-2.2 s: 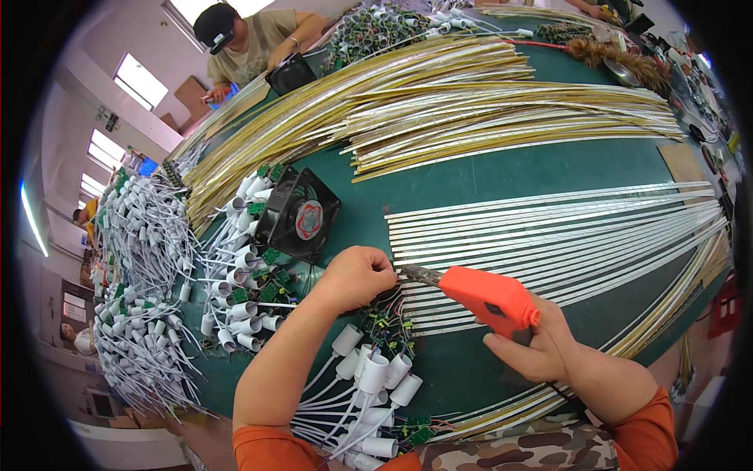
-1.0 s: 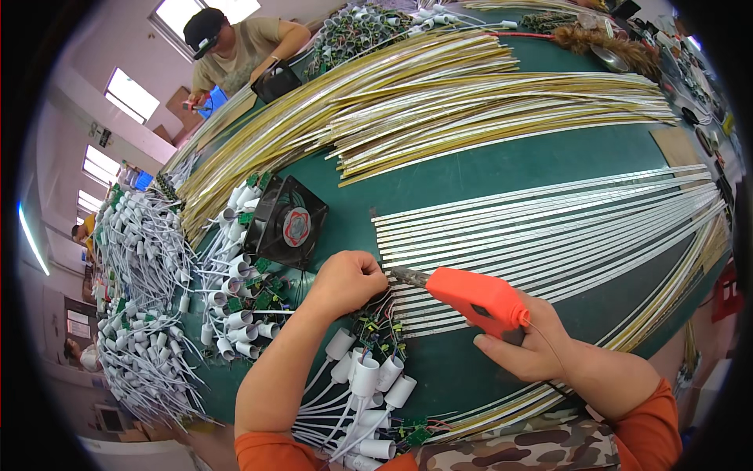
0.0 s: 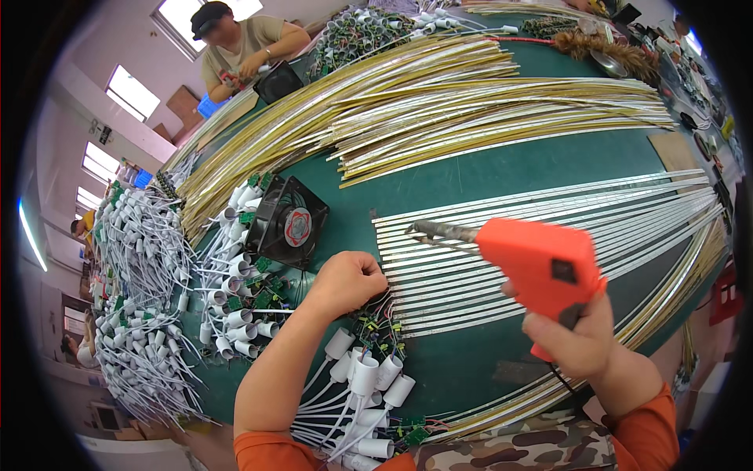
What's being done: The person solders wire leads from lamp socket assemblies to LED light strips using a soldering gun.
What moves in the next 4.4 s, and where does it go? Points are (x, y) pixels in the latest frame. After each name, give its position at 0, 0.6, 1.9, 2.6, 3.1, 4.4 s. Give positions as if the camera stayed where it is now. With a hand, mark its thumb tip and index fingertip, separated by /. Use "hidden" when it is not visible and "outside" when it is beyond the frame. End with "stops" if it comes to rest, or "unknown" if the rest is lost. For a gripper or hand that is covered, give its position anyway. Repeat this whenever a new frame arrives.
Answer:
orange soldering gun: (537, 264) (536, 277) (514, 277) (473, 297) (474, 300) (507, 285)
right hand: (526, 325)/(521, 275) (527, 335)/(522, 292) (510, 328)/(502, 282) (478, 341)/(470, 298) (479, 343)/(471, 305) (501, 334)/(499, 296)

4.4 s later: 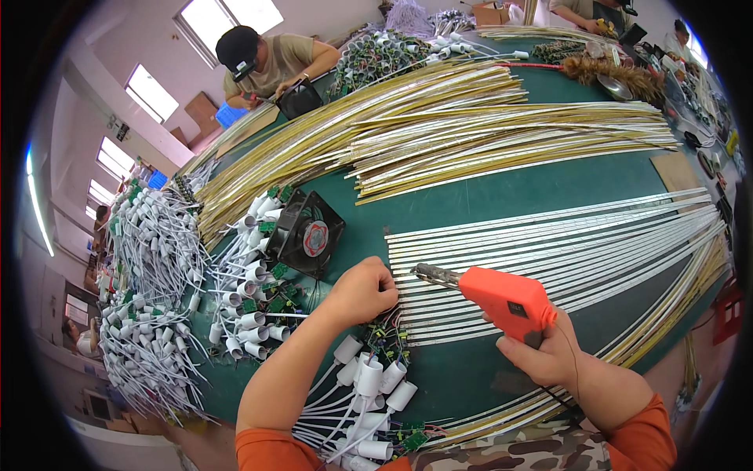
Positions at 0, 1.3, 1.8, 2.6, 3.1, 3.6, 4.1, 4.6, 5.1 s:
orange soldering gun: (507, 300) (528, 298) (534, 286) (525, 292) (521, 296) (515, 275) (486, 283) (486, 285) (498, 274)
white lamp socket assembly with circuit board and leads: (366, 331) (353, 322) (354, 345) stops
white lamp socket assembly with circuit board and leads: hidden hidden hidden (277, 308) (236, 323) (430, 345) (466, 339) (466, 352) (452, 334)
left hand: (393, 295)/(384, 293) (360, 335)/(353, 304) (322, 377)/(312, 348) (291, 325)/(283, 313) (236, 311)/(238, 300) (432, 353)/(430, 324) (461, 345)/(455, 324) (472, 341)/(467, 321) (456, 343)/(465, 316)
right hand: (500, 345)/(499, 310) (517, 345)/(514, 300) (527, 333)/(523, 287) (522, 338)/(514, 293) (525, 338)/(512, 302) (484, 345)/(481, 296) (485, 343)/(500, 267) (486, 341)/(503, 266) (493, 335)/(501, 264)

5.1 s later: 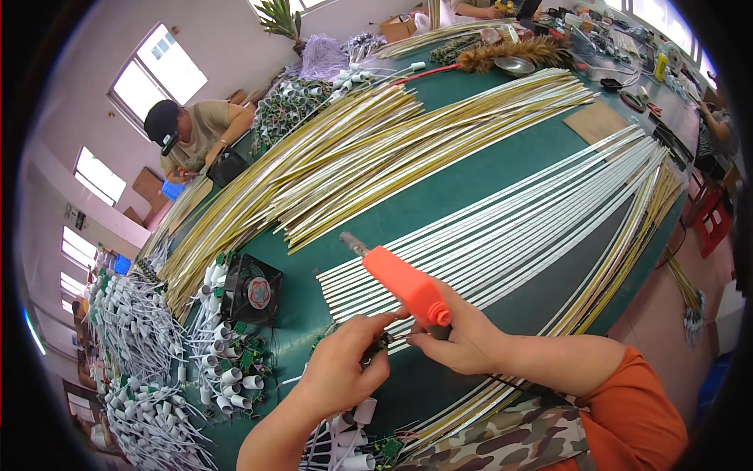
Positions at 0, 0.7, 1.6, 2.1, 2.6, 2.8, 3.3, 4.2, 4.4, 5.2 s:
orange soldering gun: (405, 285) (420, 279) (441, 274) (415, 299) (396, 315) (396, 319) (398, 318) (411, 308) stops
white lamp socket assembly with circuit board and leads: (379, 346) (388, 365) (317, 337) (323, 333) (329, 339) (330, 339) (329, 339) (320, 339) stops
left hand: (387, 353)/(388, 328) (404, 331)/(404, 335) (320, 327)/(318, 330) (332, 322)/(328, 327) (334, 322)/(329, 326) (333, 323)/(331, 327) (332, 323)/(329, 327) (327, 327)/(327, 328) (327, 332)/(329, 324) (328, 320)/(326, 323)
right hand: (417, 339)/(405, 276) (410, 337)/(411, 277) (430, 332)/(426, 316) (420, 338)/(410, 311) (408, 354)/(397, 322) (408, 355)/(396, 324) (408, 355)/(395, 324) (420, 350)/(409, 310) stops

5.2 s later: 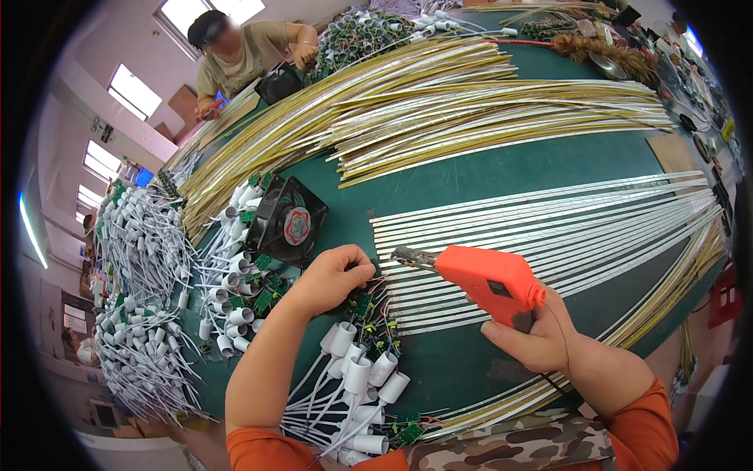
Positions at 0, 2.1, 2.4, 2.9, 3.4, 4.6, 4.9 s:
orange soldering gun: (488, 280) (463, 293) (462, 293) (475, 288) (463, 294) (480, 287) (486, 285)
right hand: (486, 334)/(483, 284) (468, 336)/(461, 293) (468, 336)/(460, 293) (476, 335)/(469, 294) (468, 335)/(462, 290) (480, 336)/(478, 292) (485, 336)/(482, 290)

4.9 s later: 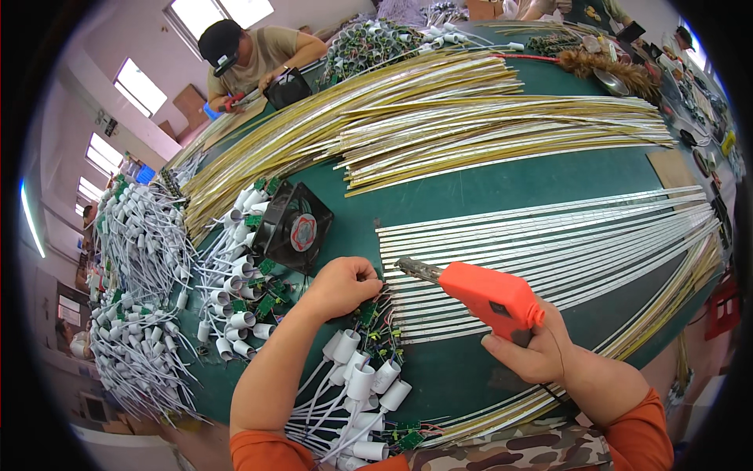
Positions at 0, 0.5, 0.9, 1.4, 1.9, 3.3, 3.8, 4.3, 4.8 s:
orange soldering gun: (489, 297) (490, 297) (490, 296) (493, 297) (482, 301) (704, 253) hidden hidden (662, 229)
white lamp socket assembly with circuit board and leads: (367, 303) (366, 303) (366, 304) (364, 301) (365, 303) (361, 295) (356, 297) (352, 299) (367, 303)
left hand: (378, 287)/(368, 290) (377, 287)/(369, 292) (377, 288)/(369, 291) (374, 288)/(372, 287) (379, 287)/(371, 289) (358, 284)/(351, 286) (363, 277)/(358, 281) (368, 281)/(357, 280) (377, 286)/(371, 288)
right hand: (487, 347)/(486, 301) (486, 345)/(485, 300) (488, 346)/(486, 303) (486, 343)/(485, 298) (481, 345)/(478, 300) (682, 295)/(689, 256) unknown

